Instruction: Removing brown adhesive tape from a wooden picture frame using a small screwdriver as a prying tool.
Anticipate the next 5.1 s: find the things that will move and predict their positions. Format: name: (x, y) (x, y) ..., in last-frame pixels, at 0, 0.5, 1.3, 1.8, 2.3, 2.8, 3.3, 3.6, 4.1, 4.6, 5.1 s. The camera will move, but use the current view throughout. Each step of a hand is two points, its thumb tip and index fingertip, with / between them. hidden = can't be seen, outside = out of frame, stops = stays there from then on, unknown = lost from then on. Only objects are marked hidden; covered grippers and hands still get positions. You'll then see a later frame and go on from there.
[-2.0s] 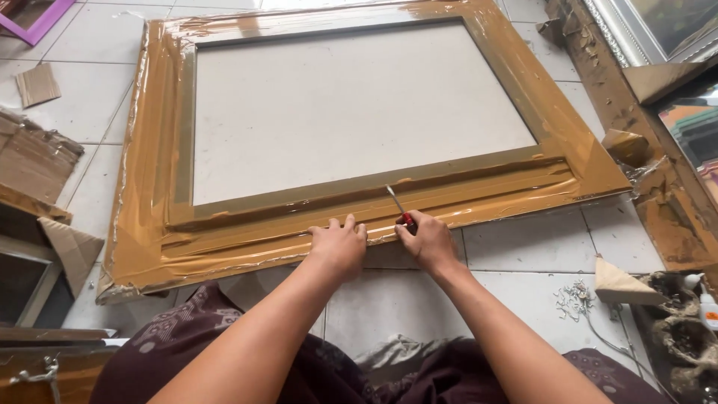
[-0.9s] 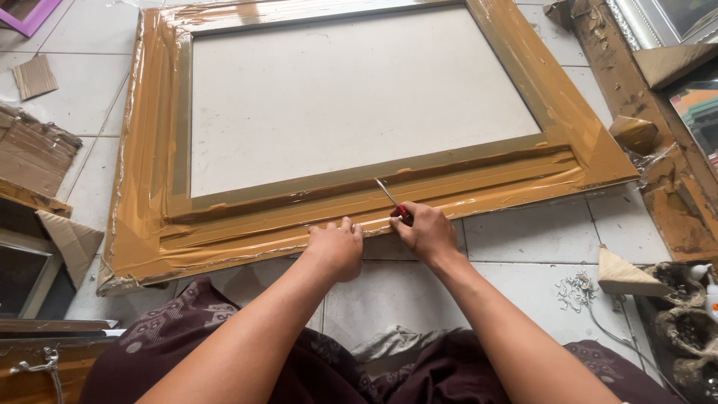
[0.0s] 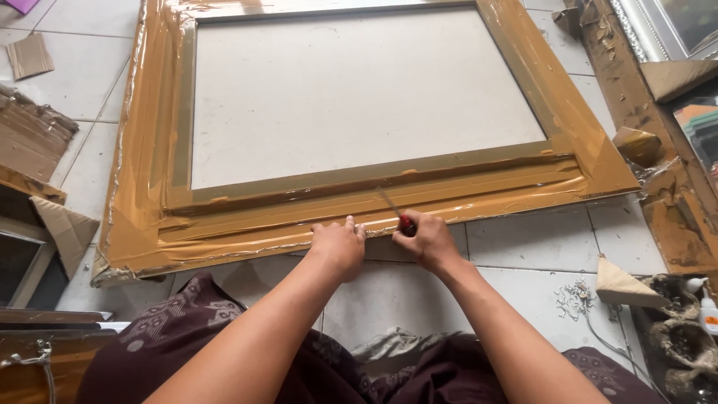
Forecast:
large wooden picture frame covered in brown tape: (356, 105) (354, 109) (354, 108) (344, 114) (361, 113) (347, 111) (341, 108) (341, 107) (341, 108) (350, 105) (350, 104)
small red-handled screwdriver: (403, 219) (410, 210) (466, 185) (589, 256) (571, 247) (418, 252) (407, 248) (402, 250) (398, 261) (390, 210) (393, 220)
left hand: (348, 249)/(359, 230) (352, 247)/(360, 231) (354, 247)/(361, 231) (372, 254)/(370, 229) (384, 268)/(380, 229) (356, 230)/(351, 193) (334, 218)/(308, 178) (310, 195)/(313, 178) (305, 194)/(312, 178) (328, 215)/(310, 178) (313, 197)/(313, 176)
right hand: (394, 236)/(399, 235) (399, 224)/(403, 227) (450, 201)/(457, 204) (578, 274)/(579, 273) (568, 256)/(574, 247) (424, 271)/(415, 248) (425, 264)/(403, 243) (409, 274)/(399, 247) (398, 266)/(395, 246) (379, 234)/(386, 223) (395, 234)/(394, 227)

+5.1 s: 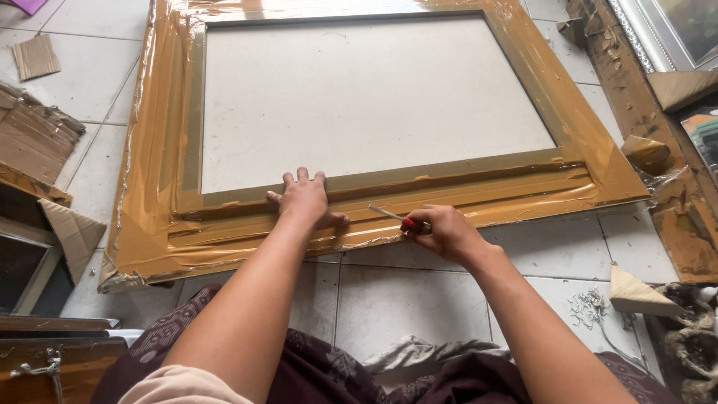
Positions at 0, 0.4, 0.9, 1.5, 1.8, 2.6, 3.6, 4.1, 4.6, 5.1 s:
large wooden picture frame covered in brown tape: (366, 104) (368, 102) (366, 103) (365, 103) (366, 102) (377, 119) (377, 119) (370, 107) stops
small red-handled screwdriver: (406, 222) (402, 218) (401, 223) (403, 214) (396, 217) (604, 259) (464, 260) (418, 263) (408, 264) (401, 276)
left hand: (325, 198)/(324, 177) (319, 194)/(326, 176) (337, 217)/(319, 177) (328, 208)/(322, 177) (333, 215)/(320, 176) (425, 210)/(421, 208) (379, 232)/(380, 209) (350, 270)/(335, 187) (354, 266)/(335, 183) (354, 266)/(334, 184)
right hand: (408, 237)/(407, 230) (400, 237)/(405, 228) (398, 240)/(406, 237) (395, 236)/(402, 230) (394, 235)/(402, 233) (578, 277)/(584, 268) (474, 282)/(468, 255) (427, 284)/(416, 258) (414, 286)/(405, 260) (400, 293)/(395, 266)

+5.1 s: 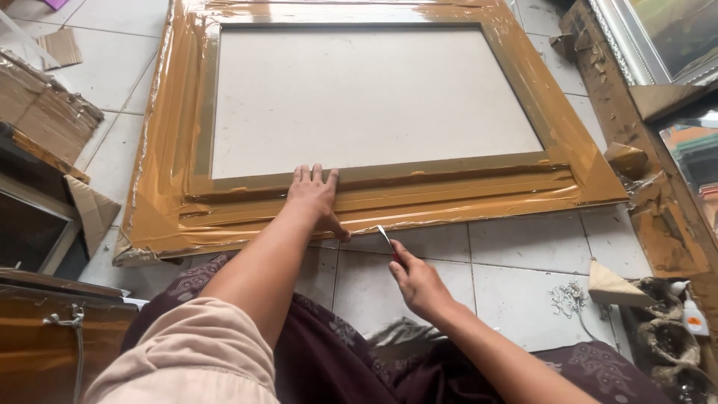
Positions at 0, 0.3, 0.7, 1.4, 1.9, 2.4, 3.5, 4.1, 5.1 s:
large wooden picture frame covered in brown tape: (367, 101) (365, 102) (362, 97) (356, 97) (354, 98) (352, 100) (351, 111) (368, 101) (361, 98)
small red-handled screwdriver: (394, 251) (394, 256) (426, 208) (383, 208) (378, 208) (376, 200) (590, 244) (484, 189) (452, 211)
left hand: (351, 244)/(335, 171) (348, 243)/(334, 171) (342, 237)/(336, 168) (338, 230)/(337, 170) (339, 228)/(338, 169) (341, 226)/(339, 170) (358, 176)/(345, 203) (323, 163)/(309, 168) (392, 204)/(353, 168)
right hand: (392, 266)/(388, 244) (389, 262)/(390, 245) (413, 204)/(413, 225) (379, 224)/(386, 219) (374, 224)/(386, 228) (372, 218)/(387, 226) (570, 246)/(574, 262) (467, 180)/(467, 192) (457, 216)/(457, 208)

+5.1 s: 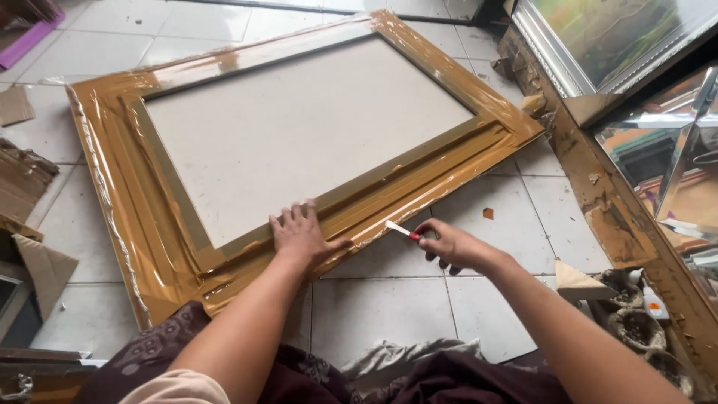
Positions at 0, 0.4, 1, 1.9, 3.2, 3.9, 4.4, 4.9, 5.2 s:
large wooden picture frame covered in brown tape: (305, 132) (301, 126) (300, 128) (301, 124) (300, 122) (297, 120) (292, 119) (286, 111) (326, 128)
small red-handled screwdriver: (415, 236) (412, 240) (405, 245) (411, 207) (381, 207) (394, 175) (540, 246) (549, 255) (443, 235)
left hand: (351, 237)/(308, 202) (363, 248)/(327, 190) (357, 250)/(325, 199) (357, 249)/(322, 198) (331, 232)/(323, 190) (325, 218)/(327, 187) (364, 243)/(329, 195) (355, 242)/(322, 192) (330, 232)/(315, 216)
right hand: (419, 242)/(420, 232) (421, 253)/(413, 237) (407, 254)/(405, 240) (391, 208)/(398, 223) (376, 222)/(382, 224) (379, 190)/(384, 197) (531, 262)/(541, 267) (535, 271)/(544, 274) (444, 251)/(443, 237)

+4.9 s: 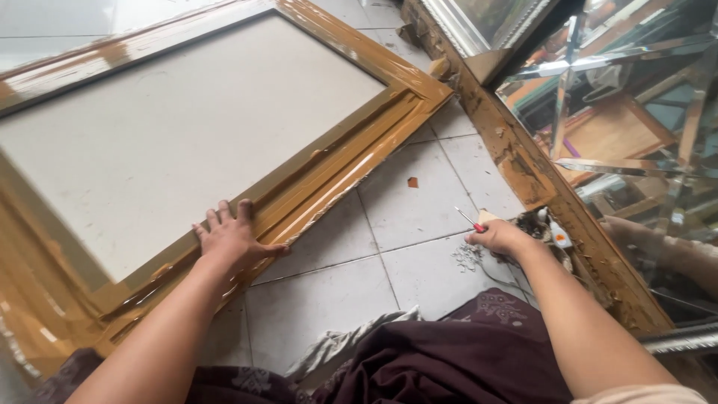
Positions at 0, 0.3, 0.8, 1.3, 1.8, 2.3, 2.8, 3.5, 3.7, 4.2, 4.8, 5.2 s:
large wooden picture frame covered in brown tape: (187, 129) (240, 139) (214, 150) (220, 144) (217, 144) (219, 145) (222, 142) (212, 143) stops
small red-handled screwdriver: (478, 227) (374, 227) (330, 258) (323, 261) (317, 259) (323, 267) (327, 275) (295, 233) (294, 234) (294, 241) stops
left hand: (289, 250)/(248, 205) (265, 245)/(248, 231) (248, 210)/(237, 224) (243, 227)/(224, 229) (247, 215)/(229, 227) (249, 212)/(230, 227) (249, 227)/(229, 227) (264, 282)/(226, 228) (262, 283)/(224, 228) (255, 277)/(223, 225) stops
right hand: (468, 244)/(478, 245) (376, 243)/(376, 228) (330, 260)/(326, 256) (324, 266)/(324, 255) (325, 272)/(315, 263) (327, 263)/(316, 267) (314, 280)/(332, 300) (289, 251)/(293, 247) (291, 250)/(296, 250) (295, 249)/(293, 244) (291, 252)/(295, 250) (289, 254)/(298, 252)

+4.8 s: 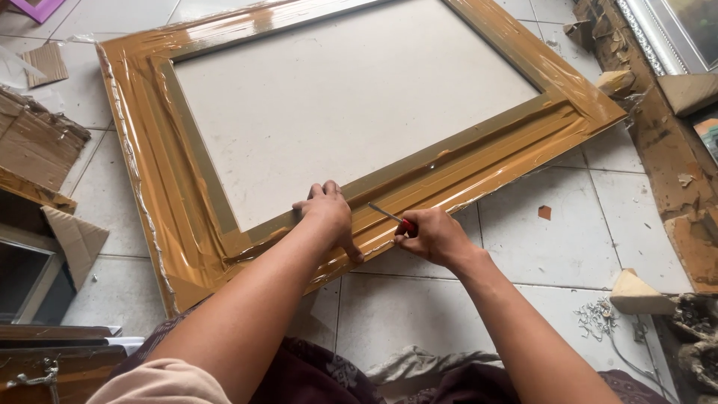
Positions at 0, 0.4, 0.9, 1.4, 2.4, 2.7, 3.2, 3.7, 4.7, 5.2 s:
large wooden picture frame covered in brown tape: (348, 102) (345, 101) (348, 101) (347, 103) (349, 99) (351, 100) (350, 101) (339, 93) (367, 115) (355, 101)
small red-handled screwdriver: (403, 223) (403, 227) (407, 223) (412, 216) (406, 219) (407, 222) (442, 190) (605, 231) (541, 269) (430, 264)
left hand: (350, 254)/(334, 191) (353, 258)/(332, 193) (360, 261)/(332, 195) (360, 258)/(333, 194) (344, 226)/(338, 187) (344, 220)/(339, 186) (339, 214)/(337, 189) (378, 236)/(377, 179) (394, 217)/(382, 222) (366, 256)/(341, 186)
right hand: (398, 240)/(402, 239) (396, 242)/(404, 241) (397, 234)/(405, 237) (398, 233)/(403, 231) (395, 235)/(403, 240) (396, 237)/(407, 242) (426, 197)/(429, 210) (588, 253)/(596, 256) (537, 283)/(536, 259) (435, 278)/(428, 258)

